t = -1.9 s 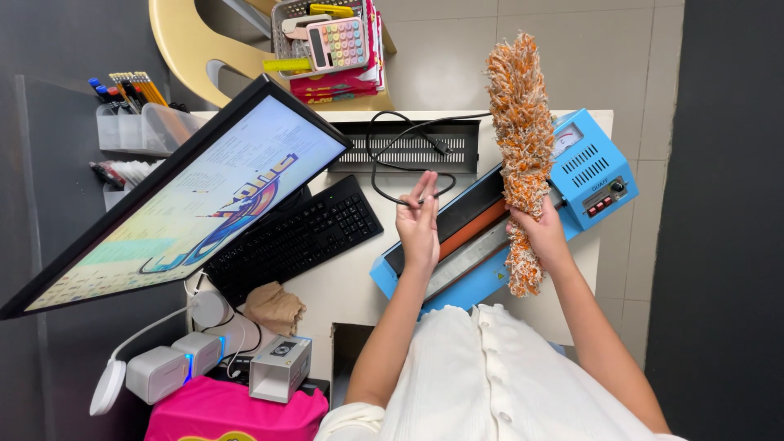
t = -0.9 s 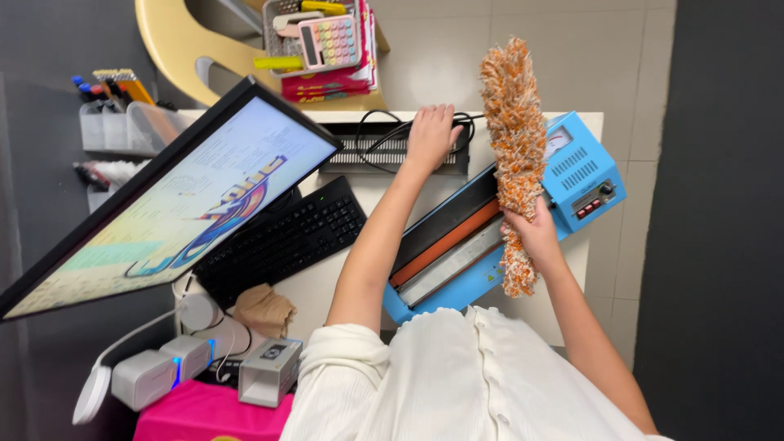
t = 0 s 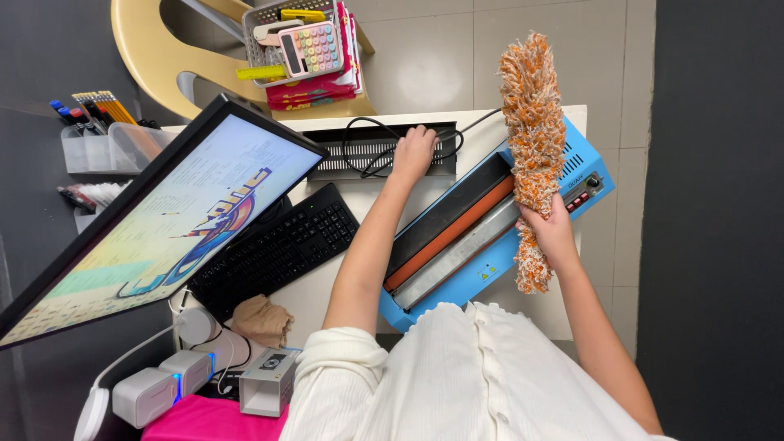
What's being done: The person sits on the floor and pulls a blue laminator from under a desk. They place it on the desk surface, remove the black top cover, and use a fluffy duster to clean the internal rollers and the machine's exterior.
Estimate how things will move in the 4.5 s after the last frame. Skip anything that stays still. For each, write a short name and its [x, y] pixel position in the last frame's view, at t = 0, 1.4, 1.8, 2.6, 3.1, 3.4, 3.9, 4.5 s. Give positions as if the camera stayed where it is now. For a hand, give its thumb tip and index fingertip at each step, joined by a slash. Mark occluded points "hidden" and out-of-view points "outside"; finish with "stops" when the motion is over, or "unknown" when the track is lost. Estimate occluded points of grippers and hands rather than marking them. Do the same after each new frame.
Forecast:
orange and white fluffy duster: [535, 162] [435, 212] [431, 219] [429, 230] [479, 191] [588, 154] [517, 170] [504, 155]
black power cord: [402, 145] [425, 149] stops
left hand: [439, 141]/[433, 140] [437, 211]/[444, 201] [443, 217]/[440, 214] [440, 227]/[439, 221] [479, 188]/[469, 170] [431, 209]/[443, 206] [385, 255]/[389, 249] [369, 276]/[369, 262]
right hand: [522, 206]/[528, 189] [515, 213]/[512, 190] [528, 211]/[524, 193] [515, 220]/[511, 203] [493, 231]/[490, 188] [622, 159]/[593, 148] [519, 165]/[508, 160] [518, 150]/[495, 153]

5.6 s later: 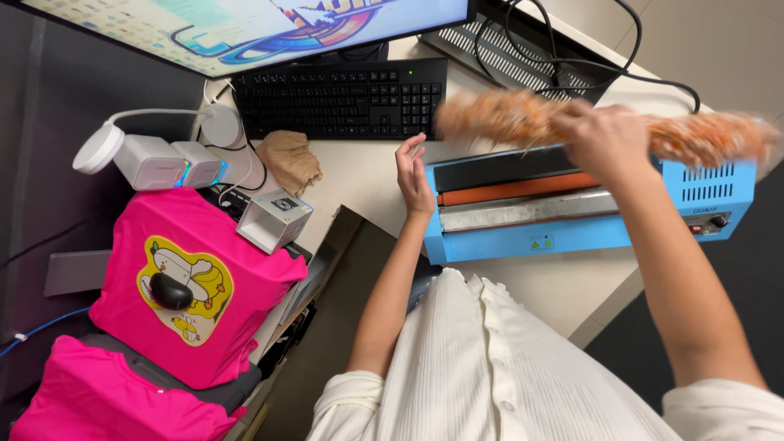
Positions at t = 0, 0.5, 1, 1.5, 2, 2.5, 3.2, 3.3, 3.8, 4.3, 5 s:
orange and white fluffy duster: [606, 130] [604, 131] [613, 130] [578, 176] [560, 181] [575, 243] [643, 326] [630, 321] [524, 320] [557, 267] [654, 224]
left hand: [417, 156]/[419, 138] [415, 161]/[415, 138] [412, 161]/[413, 138] [409, 158]/[413, 138] [411, 152]/[415, 138] [471, 198]/[474, 191] [520, 274]/[527, 264] [513, 283]/[520, 273] [462, 301]/[467, 294] [471, 273]/[476, 265] [534, 208]/[539, 203]
right hand: [560, 141]/[546, 134] [568, 145]/[547, 138] [584, 126]/[586, 111] [567, 187]/[566, 161] [547, 179]/[556, 156] [567, 261]/[567, 233] [632, 334]/[648, 342] [617, 328]/[630, 332] [519, 341]/[537, 329] [543, 274]/[557, 256] [651, 230]/[673, 212]

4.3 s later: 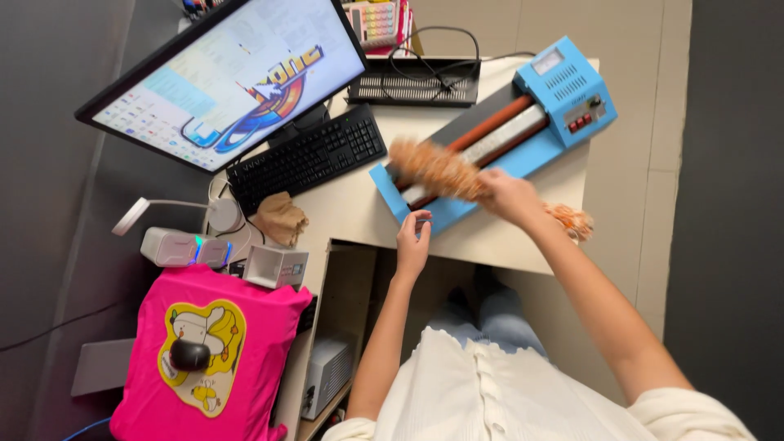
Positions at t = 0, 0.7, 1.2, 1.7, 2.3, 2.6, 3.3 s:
orange and white fluffy duster: [488, 191] [536, 139] [422, 135] [348, 161] [356, 164] stops
crumpled tan cloth: [279, 218] [279, 218] [279, 218] [279, 218] [279, 218] [275, 223] [266, 194]
left hand: [427, 223]/[429, 216] [445, 154]/[448, 152] [433, 156]/[424, 147] [334, 190]/[332, 168] [308, 196]/[295, 185] [314, 224]/[305, 219] [245, 182]/[245, 180]
right hand: [478, 197]/[478, 177] [533, 139]/[537, 122] [440, 141]/[432, 132] [389, 197]/[384, 182] [354, 211]/[350, 200] [333, 218]/[329, 209] [342, 210]/[337, 206]

